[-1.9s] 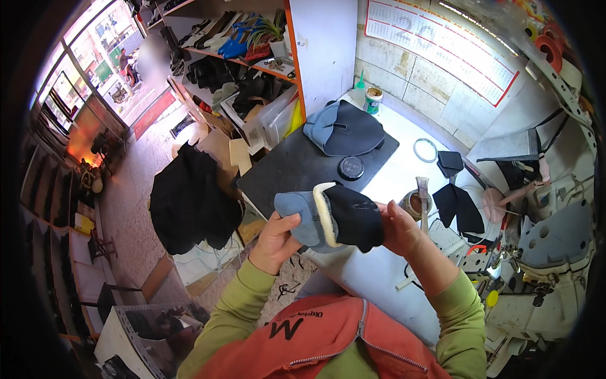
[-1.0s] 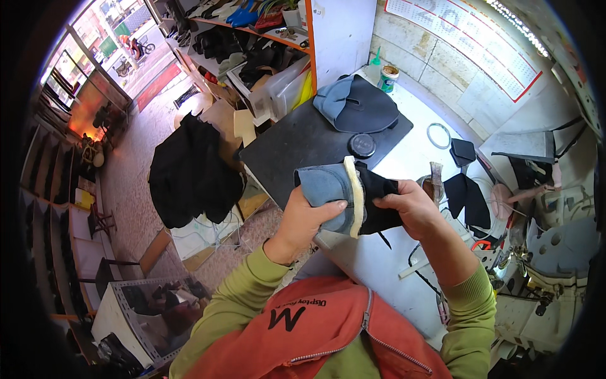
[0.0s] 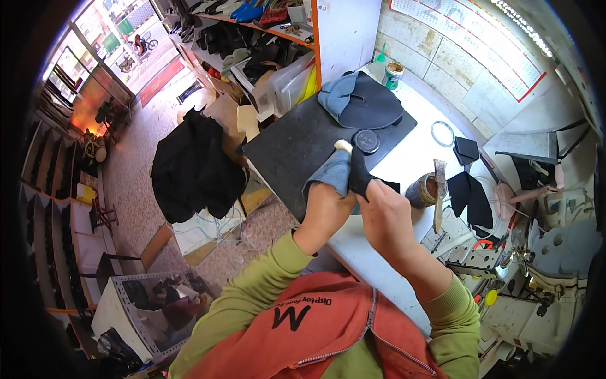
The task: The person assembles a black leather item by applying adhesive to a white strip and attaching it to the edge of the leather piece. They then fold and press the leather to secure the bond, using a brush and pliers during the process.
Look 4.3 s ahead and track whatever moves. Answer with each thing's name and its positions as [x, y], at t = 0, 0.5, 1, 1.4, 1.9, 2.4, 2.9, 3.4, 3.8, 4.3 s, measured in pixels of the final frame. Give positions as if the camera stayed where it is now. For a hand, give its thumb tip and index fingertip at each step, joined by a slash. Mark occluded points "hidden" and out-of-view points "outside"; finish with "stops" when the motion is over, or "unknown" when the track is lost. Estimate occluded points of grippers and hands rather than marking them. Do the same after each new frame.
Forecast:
black leather shoe upper with blue lining: [346, 175] [353, 187] [359, 227] [345, 251] [364, 204] [332, 186] [336, 203] [331, 197] [324, 193] [339, 213]
left hand: [350, 188]/[354, 162] [331, 199]/[351, 191] [342, 240]/[347, 216] [330, 232]/[338, 224] [345, 234]/[347, 223] [317, 196]/[331, 194] [319, 204]/[329, 185] [311, 190]/[319, 176] [288, 169]/[309, 165] [325, 198]/[330, 176]
right hand: [362, 201]/[367, 200] [349, 221]/[352, 215] [386, 206]/[387, 207] [389, 232]/[386, 231] [387, 211]/[386, 207] [329, 235]/[326, 212] [378, 212]/[370, 197] [368, 227]/[372, 220] [381, 232]/[380, 235] [374, 201]/[377, 185]

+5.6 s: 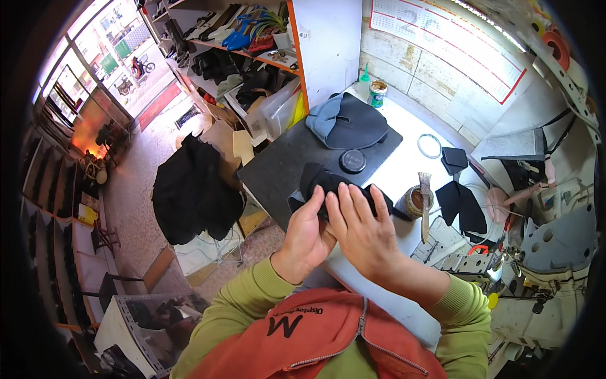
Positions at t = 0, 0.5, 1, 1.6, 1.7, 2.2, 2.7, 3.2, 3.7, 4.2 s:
black leather shoe upper with blue lining: [331, 189] [346, 264] [335, 255] [325, 241] [329, 234] [317, 208] [321, 237] [359, 200] [330, 220] [336, 222]
left hand: [315, 187]/[340, 188] [337, 249]/[337, 212] [308, 234]/[320, 226] [263, 184]/[288, 180] [261, 186]/[289, 178] [258, 181]/[289, 169] [282, 199]/[310, 184] [275, 242]/[267, 227] [301, 221]/[304, 207] [305, 232]/[307, 219]
right hand: [341, 224]/[337, 195] [354, 238]/[350, 234] [359, 232]/[357, 214] [360, 226]/[345, 219] [357, 220]/[344, 219] [319, 266]/[316, 259] [335, 229]/[339, 220] [353, 221]/[360, 208] [348, 215]/[352, 209] [374, 232]/[348, 232]

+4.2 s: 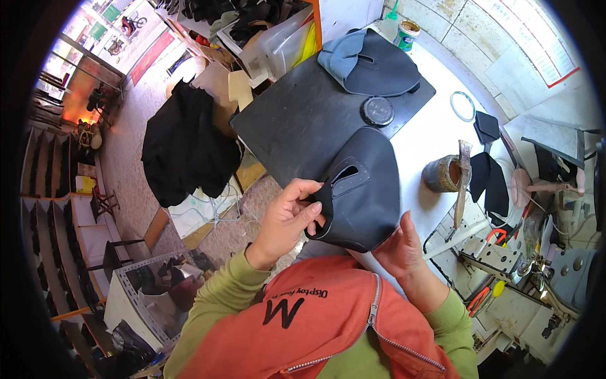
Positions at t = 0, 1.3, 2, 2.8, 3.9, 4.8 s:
black leather shoe upper with blue lining: [358, 192] [383, 208] [385, 210] [394, 227] [389, 240] [391, 232]
left hand: [318, 205]/[321, 188] [346, 211]/[344, 209] [354, 219]/[352, 209] [366, 237]/[361, 240] [366, 249]/[346, 245] [359, 233]/[355, 225]
right hand: [403, 209]/[369, 203] [389, 236]/[373, 211] [401, 231]/[384, 210] [381, 250]/[374, 220] [375, 247]/[366, 229] [368, 240]/[362, 221]

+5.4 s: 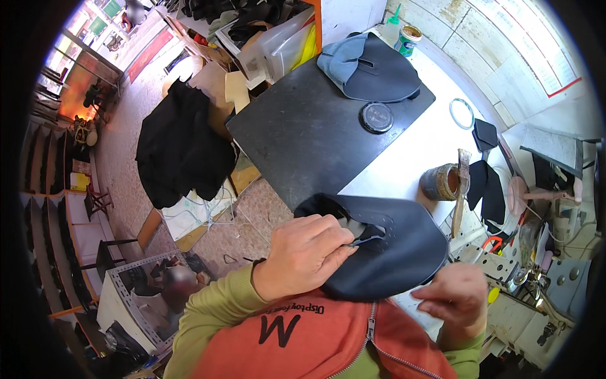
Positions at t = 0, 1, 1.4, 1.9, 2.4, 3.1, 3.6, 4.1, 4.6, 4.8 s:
black leather shoe upper with blue lining: [379, 244] [358, 265] [366, 237] [379, 247] [380, 229] [384, 224] [385, 218] [372, 218] [349, 199] [343, 190]
pink-handled thread snips: hidden hidden [459, 312] [445, 299] [434, 295] [403, 260] [402, 259] [404, 253] [415, 239] [415, 239]
left hand: [348, 249]/[346, 241] [341, 261]/[343, 253] [325, 238]/[329, 235] [363, 251]/[364, 250] [365, 248]/[366, 248] [368, 255]/[372, 251] [367, 253]/[373, 249] [348, 237]/[348, 236] [303, 204]/[298, 202] [290, 194]/[283, 196]
right hand: [414, 300]/[414, 291] [360, 257]/[362, 255] [437, 289]/[446, 285] [446, 302]/[450, 299] [430, 297]/[432, 291] [384, 264]/[398, 262] [383, 262]/[393, 265] [387, 255]/[397, 250] [442, 238]/[460, 220] [445, 224]/[452, 208]

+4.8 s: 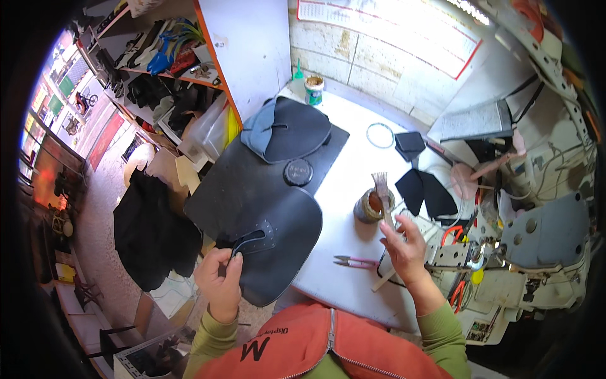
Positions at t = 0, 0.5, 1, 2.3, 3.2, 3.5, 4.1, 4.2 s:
black leather shoe upper with blue lining: [276, 242] [263, 243] [235, 248] [279, 264] [322, 284] [331, 291] [319, 312] [320, 313]
wooden-handled glue brush: [385, 201] [341, 65] [309, 68] [305, 75] stops
round black jar lid: [298, 172] [298, 172] [298, 172] [374, 196] stops
left hand: [237, 255]/[232, 257] [231, 257]/[226, 260] [201, 270]/[195, 272] [238, 280]/[233, 281] [320, 298]/[317, 295] [327, 305]/[324, 300] [315, 311]/[312, 302] [316, 312]/[311, 302]
right hand: [387, 238]/[384, 224] [349, 61]/[349, 59] [301, 79]/[311, 72] [361, 219]/[368, 182] [333, 300]/[340, 287] [336, 302]/[342, 294] [334, 316]/[331, 301] [333, 312]/[332, 299]

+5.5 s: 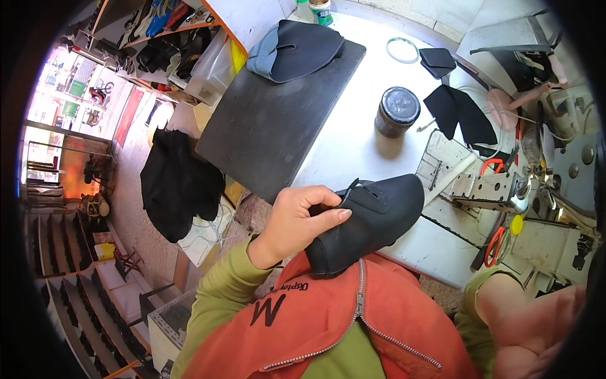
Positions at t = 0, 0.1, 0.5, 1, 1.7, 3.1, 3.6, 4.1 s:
black leather shoe upper with blue lining: [365, 220] [367, 217] [354, 233] [366, 183] [311, 182] [350, 181] stops
left hand: [346, 213]/[336, 212] [348, 217]/[337, 213] [356, 233]/[354, 223] [319, 187]/[325, 180] [274, 190]/[285, 189] [334, 210]/[327, 194] [334, 218]/[327, 190] [339, 228]/[333, 193]

